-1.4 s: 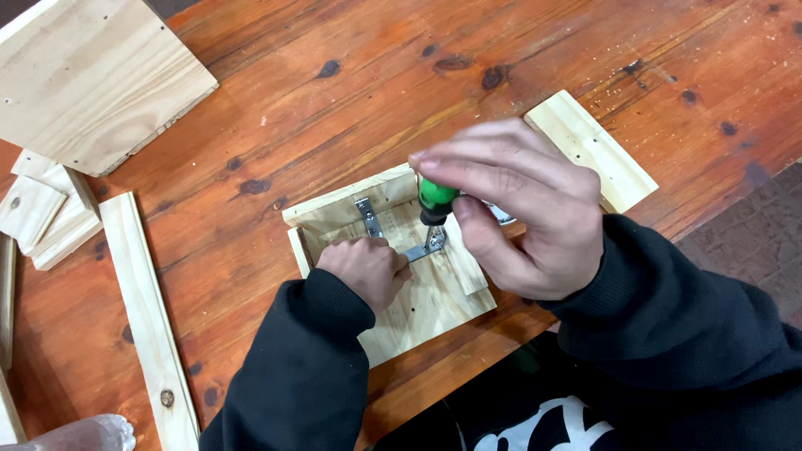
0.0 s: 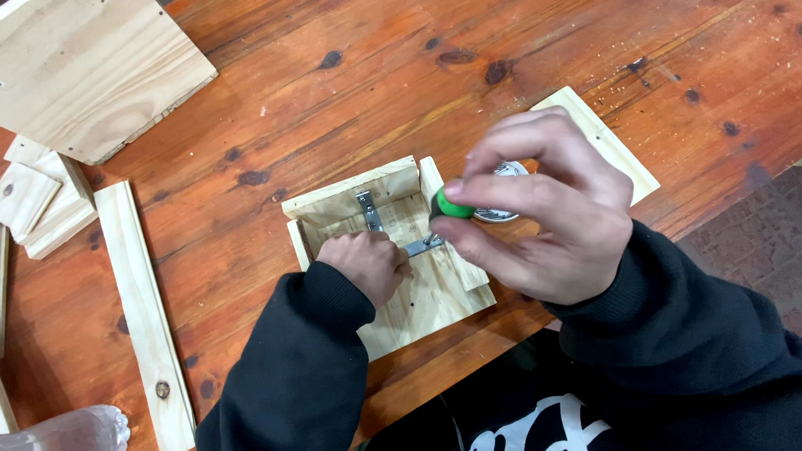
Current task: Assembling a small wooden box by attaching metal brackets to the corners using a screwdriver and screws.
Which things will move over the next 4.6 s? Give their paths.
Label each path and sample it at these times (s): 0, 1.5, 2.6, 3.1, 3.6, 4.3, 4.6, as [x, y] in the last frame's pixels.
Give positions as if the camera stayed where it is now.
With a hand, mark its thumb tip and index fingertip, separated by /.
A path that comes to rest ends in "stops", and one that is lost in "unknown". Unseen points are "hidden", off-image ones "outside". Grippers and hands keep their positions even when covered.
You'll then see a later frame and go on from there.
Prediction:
green and black screwdriver: hidden hidden [555, 162] [471, 231] [476, 243] [486, 267] [491, 279]
small metal screw: hidden hidden [428, 238] [428, 238] [438, 224] [455, 200] hidden
left hand: [407, 265]/[398, 273] [407, 268]/[399, 272] [405, 267]/[397, 273] [401, 265]/[391, 272] [389, 269]/[387, 271] [394, 266]/[385, 271] [397, 264]/[387, 268]
right hand: [428, 212]/[449, 191] [458, 193]/[463, 175] [575, 177]/[617, 157] [493, 264]/[498, 248] [414, 234]/[411, 227] [445, 204]/[441, 200] [495, 192]/[492, 188]

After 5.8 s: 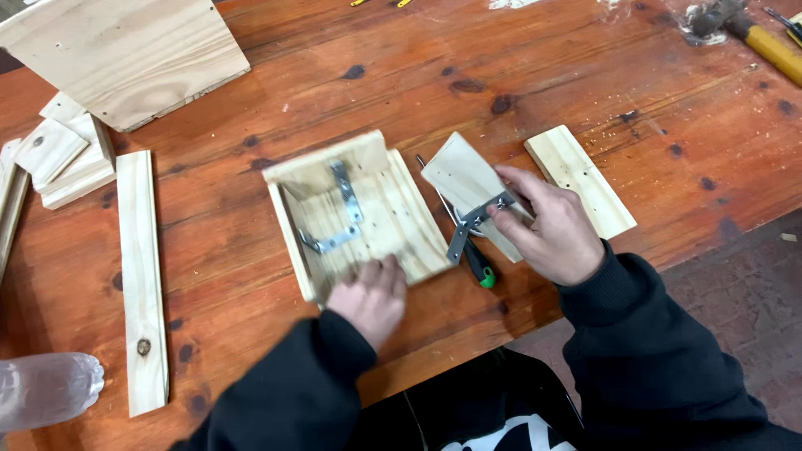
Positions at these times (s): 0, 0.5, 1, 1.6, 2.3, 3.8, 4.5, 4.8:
green and black screwdriver: [464, 238] [464, 238] [464, 238] [460, 205] [433, 275] [444, 269] stops
partly assembled wooden box: [357, 219] [326, 172] [319, 168] stops
small wooden side panel: [476, 194] [448, 237] [406, 235] [340, 222] [302, 224] [309, 221] [303, 217] [301, 216]
metal L-bracket: [471, 219] [458, 263] [419, 266] [375, 228] [343, 216] [341, 210] stops
small metal screw: [477, 219] hidden hidden hidden [339, 230] [339, 225] stops
small metal screw: [500, 203] hidden hidden [338, 248] [320, 256] [328, 252] stops
left hand: [389, 286]/[397, 267] [375, 229]/[374, 211] [405, 260]/[394, 240] [354, 230]/[342, 215] [333, 232]/[314, 214] [333, 233]/[320, 224] stops
right hand: [497, 209]/[496, 168] [468, 244]/[457, 224] [438, 233]/[447, 200] [496, 226]/[480, 203] [470, 299]/[456, 280] [490, 282]/[469, 264] [473, 284]/[470, 265] [475, 292]/[471, 268]

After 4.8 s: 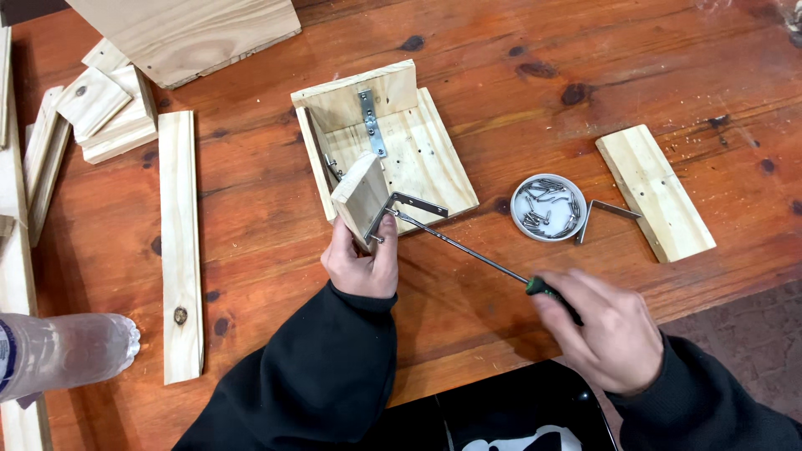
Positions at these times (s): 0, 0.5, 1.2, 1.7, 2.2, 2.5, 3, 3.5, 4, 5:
green and black screwdriver: [520, 278] [526, 277] [534, 275] [532, 276] [530, 275] [583, 263] [510, 222] [510, 206] [510, 206] [565, 232]
small wooden side panel: [361, 200] [363, 200] [367, 202] [363, 203] [361, 201] [355, 201] [388, 216] [420, 233] [420, 231] [401, 202]
metal L-bracket: [395, 195] [396, 195] [401, 197] [401, 198] [399, 199] [390, 194] [425, 216] [449, 240] [448, 235] [424, 214]
small metal screw: [390, 210] [393, 209] [397, 212] [397, 213] [395, 212] [385, 207] [416, 228] [447, 243] hidden hidden
small metal screw: [376, 238] [380, 238] [382, 240] [379, 241] [375, 240] [364, 235] [389, 246] [416, 258] [415, 256] [405, 241]
left hand: [384, 220]/[374, 213] [386, 220]/[375, 215] [388, 222]/[380, 222] [386, 222]/[379, 215] [385, 220]/[377, 219] [378, 215]/[364, 212] [409, 230]/[395, 214] [427, 253]/[422, 240] [427, 250]/[423, 235] [411, 227]/[397, 202]
right hand: [540, 302]/[537, 276] [548, 297]/[546, 275] [548, 296]/[550, 273] [554, 288]/[551, 272] [544, 296]/[543, 270] [590, 275]/[596, 257] [519, 252]/[523, 239] [451, 251]/[452, 247] [548, 208]/[544, 204] [573, 252]/[569, 226]

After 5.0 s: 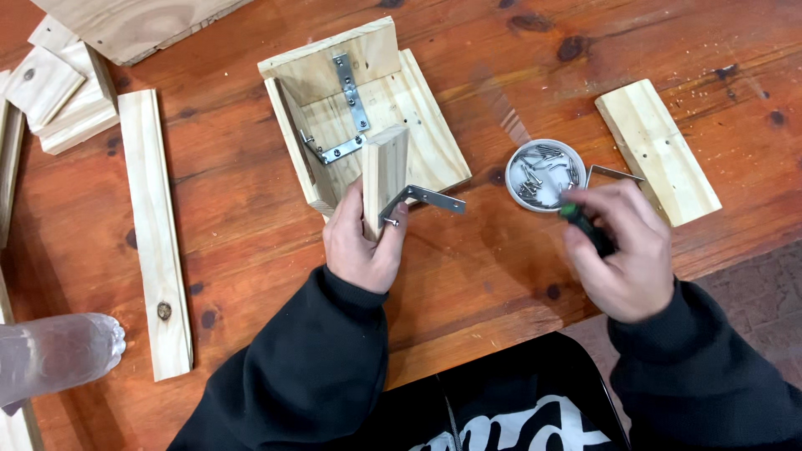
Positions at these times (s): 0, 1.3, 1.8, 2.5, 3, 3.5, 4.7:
green and black screwdriver: [563, 203] [529, 269] [528, 258] [533, 258] [533, 259] [535, 262] [557, 219]
small wooden side panel: [385, 179] [378, 175] [378, 176] [378, 176] [376, 177] [372, 176] [366, 184]
metal L-bracket: [410, 190] [394, 186] [393, 187] [394, 186] [395, 187] [396, 185] [403, 185]
left hand: [397, 206]/[380, 179] [383, 204]/[365, 164] [383, 204]/[365, 165] [385, 202]/[363, 168] [385, 202]/[364, 166] [385, 203]/[369, 172] [388, 202]/[378, 184]
right hand: [571, 224]/[567, 196] [553, 293]/[552, 282] [556, 274]/[551, 259] [547, 272]/[564, 246] [546, 287]/[553, 246] [554, 281]/[553, 251] [569, 240]/[571, 222]

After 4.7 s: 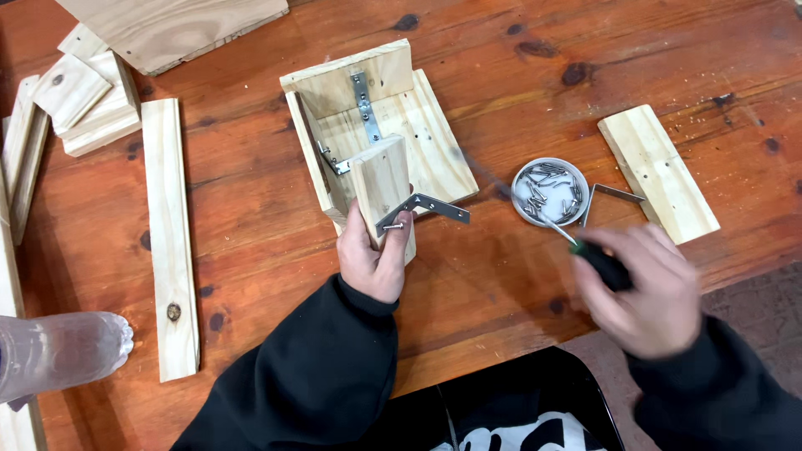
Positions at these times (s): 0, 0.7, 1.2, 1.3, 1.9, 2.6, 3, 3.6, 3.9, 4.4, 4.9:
green and black screwdriver: [565, 236] [500, 212] [509, 213] stops
small wooden side panel: [383, 195] [403, 197] [418, 202] [419, 202] [423, 211] [453, 243] [458, 270] [436, 257] stops
metal L-bracket: [417, 198] [431, 209] [440, 214] [441, 215] [448, 223] [497, 237] [553, 235] [573, 252] [605, 233] [603, 200] [601, 191]
small metal screw: [393, 227] [409, 234] [418, 238] [419, 239] hidden hidden hidden hidden hidden hidden hidden
left hand: [403, 214]/[393, 196] [414, 226]/[407, 206] [416, 235]/[415, 199] [419, 235]/[416, 198] [427, 234]/[420, 203] [464, 243]/[438, 201] [463, 282]/[447, 234] [528, 289]/[525, 250] [571, 267]/[573, 260] [579, 250]/[571, 233] [576, 236]/[572, 234]
right hand: [577, 256]/[579, 239] [500, 230]/[508, 211] [434, 237]/[433, 233] [435, 239]/[434, 240] [550, 202]/[555, 200] [508, 268]/[505, 256] [575, 256]/[566, 247] [598, 275]/[590, 261] [644, 255]/[638, 240] [640, 210]/[645, 211] [637, 200]/[637, 204]

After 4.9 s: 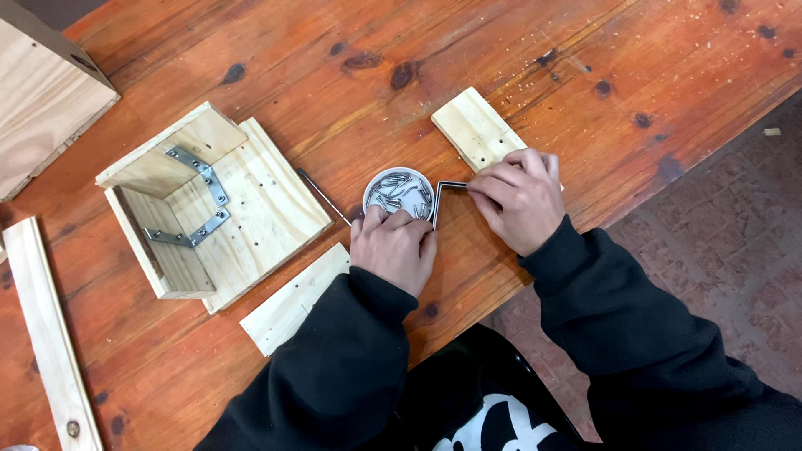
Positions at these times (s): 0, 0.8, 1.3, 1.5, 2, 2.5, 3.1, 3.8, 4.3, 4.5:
green and black screwdriver: [345, 219] [345, 219] [345, 219] [345, 219] [345, 219] [345, 219] [345, 219] [377, 233] [294, 232] [250, 246]
partly assembled wooden box: [213, 207] [213, 207] [213, 207] [213, 207] [213, 207] [213, 207] [213, 207] [229, 208] [247, 241] [253, 258]
small wooden side panel: [298, 298] [326, 287] [308, 302] [349, 291] [496, 152] [504, 146] [493, 159] stops
left hand: [430, 235]/[429, 233] [349, 307]/[322, 267] [302, 330]/[279, 292] [313, 312]/[318, 285] [391, 269]/[380, 244] [386, 264]/[381, 253] [316, 234]/[286, 215] [335, 258]/[293, 214] [319, 344]/[294, 285] [309, 373]/[288, 318]
right hand: [472, 184]/[473, 189] [477, 207]/[472, 205] [357, 328]/[342, 281] [393, 293]/[370, 261] [505, 199]/[544, 162] [514, 190]/[552, 154] [419, 273]/[423, 247] [388, 267]/[395, 236] [295, 254]/[307, 217] [209, 259]/[222, 217]

